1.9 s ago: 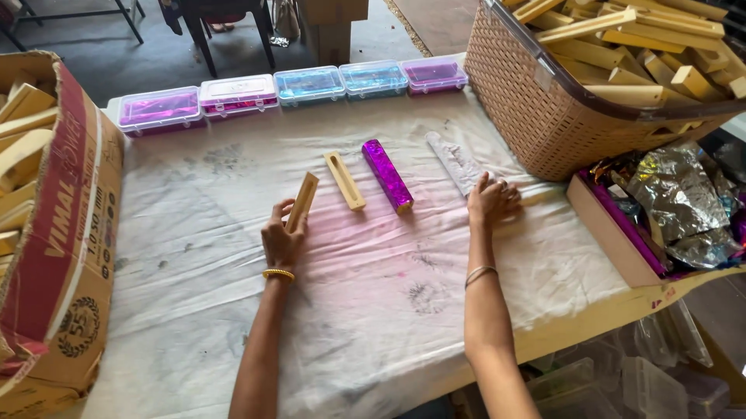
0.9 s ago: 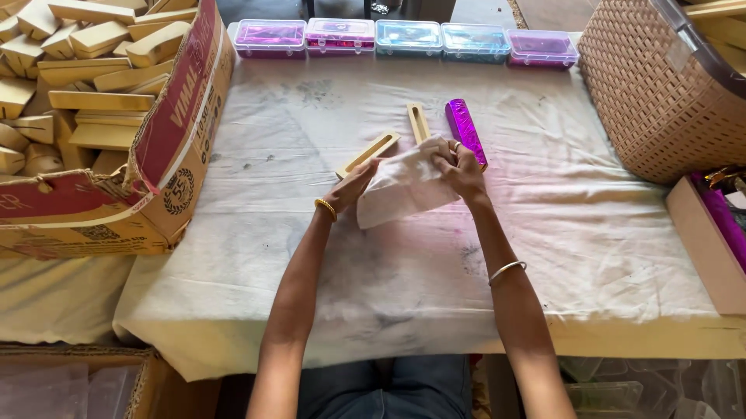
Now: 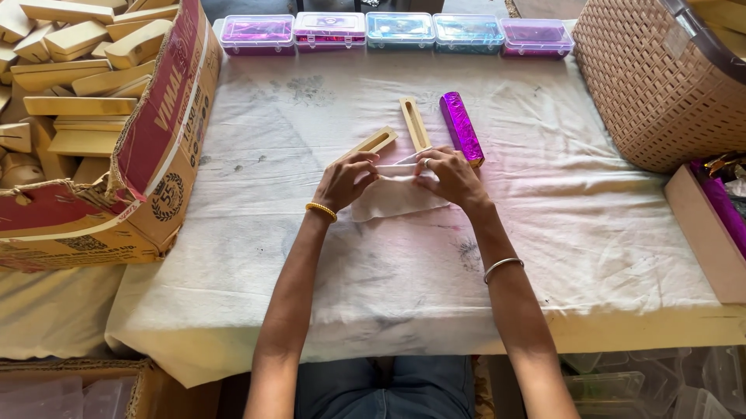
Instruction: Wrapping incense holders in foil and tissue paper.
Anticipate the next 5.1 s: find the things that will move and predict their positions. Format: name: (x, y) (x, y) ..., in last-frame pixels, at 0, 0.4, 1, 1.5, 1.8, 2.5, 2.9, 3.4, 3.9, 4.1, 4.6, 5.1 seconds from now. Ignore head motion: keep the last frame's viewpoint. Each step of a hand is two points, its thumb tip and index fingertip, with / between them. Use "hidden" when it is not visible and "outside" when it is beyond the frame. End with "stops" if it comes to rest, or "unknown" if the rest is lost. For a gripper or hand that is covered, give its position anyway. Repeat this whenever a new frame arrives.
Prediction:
small white cloth: (396, 193) (396, 196) (412, 186) (397, 190) (394, 193) (399, 174) (410, 176) (416, 179) (434, 196) (430, 189) (394, 193) (403, 186)
left hand: (377, 177)/(375, 176) (370, 155)/(366, 166) (391, 220)/(390, 207) (371, 186)/(367, 188) (365, 174)/(334, 183) (350, 137)/(343, 140) (402, 176)/(387, 144) (397, 171)/(391, 164) (417, 205)/(423, 186) (403, 193)/(407, 184) (373, 168)/(361, 159) (367, 187)/(348, 182)
right hand: (416, 185)/(420, 174) (410, 165)/(407, 164) (439, 171)/(451, 163) (435, 174)/(444, 172) (434, 168)/(444, 162) (437, 147)/(443, 139) (426, 156)/(438, 133) (432, 165)/(442, 145) (428, 178)/(431, 147) (445, 149)/(452, 126) (400, 225)/(392, 209) (391, 230)/(384, 220)

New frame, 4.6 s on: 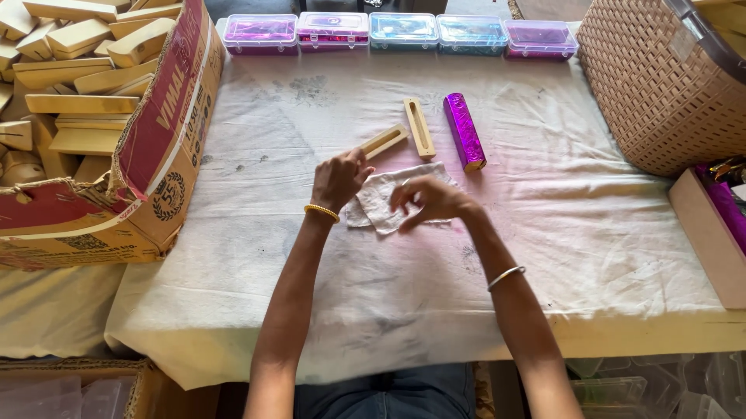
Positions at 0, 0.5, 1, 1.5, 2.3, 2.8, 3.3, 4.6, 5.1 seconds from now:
small white cloth: (394, 197) (403, 190) (399, 193) (398, 192) (407, 194) (412, 174) (398, 193) stops
left hand: (373, 172)/(361, 163) (368, 191)/(348, 186) (354, 203)/(352, 194) (351, 216)/(361, 204) (387, 166)/(384, 160) (391, 171)/(380, 161) (391, 158)/(367, 129) (366, 178)/(359, 164) (380, 162)/(381, 147)
right hand: (400, 228)/(392, 212) (391, 233)/(384, 223) (384, 210)/(383, 204) (419, 161)/(412, 156) (390, 175)/(394, 158) (430, 146)/(439, 142) (407, 162)/(438, 126) (430, 162)/(436, 158) (378, 190)/(390, 171)

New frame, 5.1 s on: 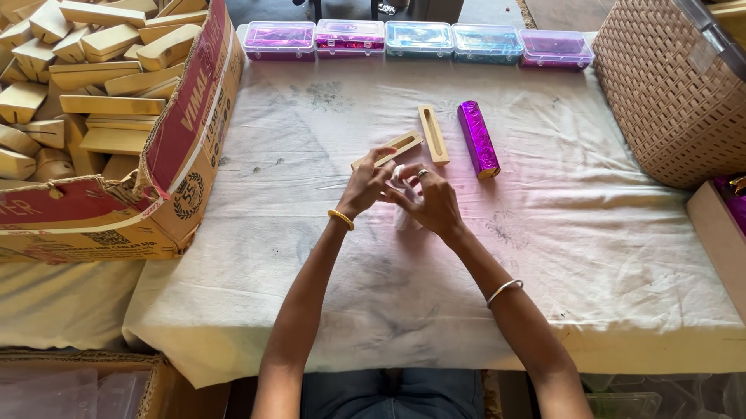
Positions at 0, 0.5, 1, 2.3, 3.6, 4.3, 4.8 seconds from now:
slotted wooden incense holder: (388, 151) (388, 151) (386, 154) (403, 161) (405, 166) (417, 162) (405, 157)
small white cloth: (406, 198) (409, 181) (441, 164) (433, 161) (420, 169) (449, 161) (438, 154)
left hand: (392, 165)/(393, 150) (399, 184)/(393, 156) (383, 168)/(367, 146) (380, 160)/(380, 164) (385, 163)/(387, 156) (394, 160)/(388, 151) (371, 147)/(364, 149)
right hand: (390, 192)/(402, 174) (425, 163)/(427, 153) (453, 159)/(452, 155) (428, 163)/(430, 160) (418, 167)/(420, 157) (408, 165)/(404, 148) (424, 156)/(439, 147)

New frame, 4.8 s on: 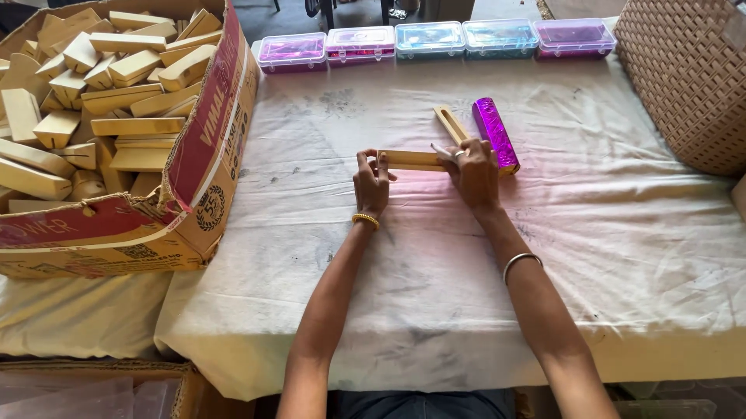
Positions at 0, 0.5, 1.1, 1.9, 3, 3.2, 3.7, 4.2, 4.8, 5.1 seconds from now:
slotted wooden incense holder: (417, 161) (420, 165) (432, 170) (420, 170) (419, 166) (414, 174) (432, 177) (422, 176) (375, 154) (367, 151)
small white cloth: (451, 156) (449, 154) (444, 148) (416, 164) (438, 162) (408, 171) (457, 160) (449, 164) (400, 180) (440, 169)
left hand: (384, 153)/(378, 155) (400, 158)/(395, 156) (406, 165)/(401, 161) (396, 162)/(396, 157) (386, 158)/(391, 160) (390, 162)/(396, 162) (396, 165)/(400, 163) (388, 164)/(389, 160) (380, 160)/(382, 144) (370, 154)/(377, 141)
right hand: (438, 159)/(453, 149) (476, 137)/(469, 136) (429, 153)/(431, 136) (425, 163)/(423, 153) (446, 163)/(443, 153) (414, 175)/(411, 157) (469, 148)/(456, 168) (460, 147)/(449, 171) (397, 179)/(401, 172) (471, 150)/(454, 155)

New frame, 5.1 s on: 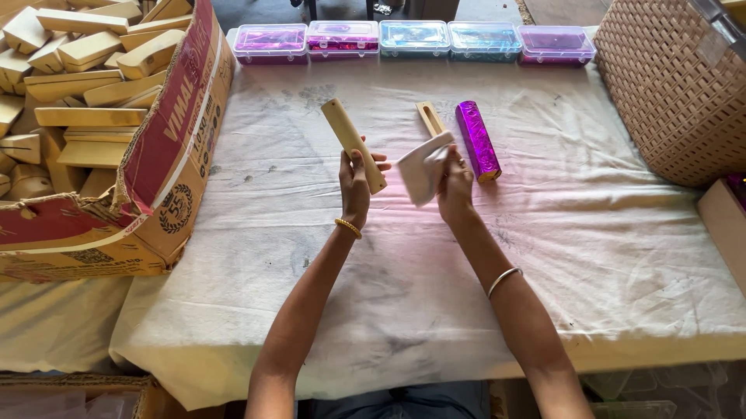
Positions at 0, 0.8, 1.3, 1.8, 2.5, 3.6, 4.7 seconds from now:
slotted wooden incense holder: (353, 145) (415, 190) (417, 182) (417, 181) (416, 179) (409, 169) (395, 171)
small white cloth: (424, 166) (446, 138) (432, 165) (432, 162) (383, 182) (427, 165) (406, 166)
left hand: (356, 149)/(363, 136) (429, 201)/(419, 173) (408, 192)/(416, 174) (415, 194)/(409, 173) (396, 188)/(387, 158) (395, 183)/(385, 161) (389, 185)/(378, 164)
right hand: (455, 149)/(438, 153) (415, 160)/(406, 140) (442, 150)/(437, 161) (441, 147)/(439, 154) (379, 191)/(383, 183) (427, 167)/(433, 161) (400, 173)/(405, 167)

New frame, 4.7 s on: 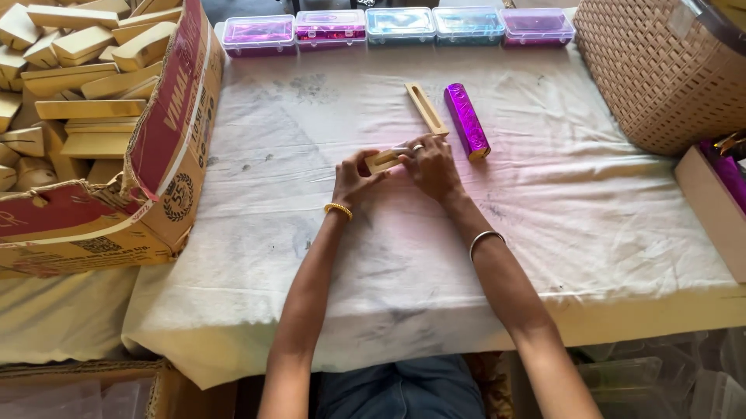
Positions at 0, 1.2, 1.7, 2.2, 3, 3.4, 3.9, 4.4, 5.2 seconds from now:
slotted wooden incense holder: (396, 157) (404, 160) (412, 155) stops
small white cloth: (407, 151) (415, 153) (391, 161) (395, 157) (408, 157) (438, 145) (433, 150) (431, 149) (391, 156)
right hand: (401, 158)/(406, 152) (409, 154)/(423, 153) (394, 172)/(392, 160) (406, 162)/(407, 157) (415, 157)/(409, 140) (437, 148)/(439, 135) (436, 148)/(440, 142) (440, 142)/(441, 138) (413, 159)/(406, 149)

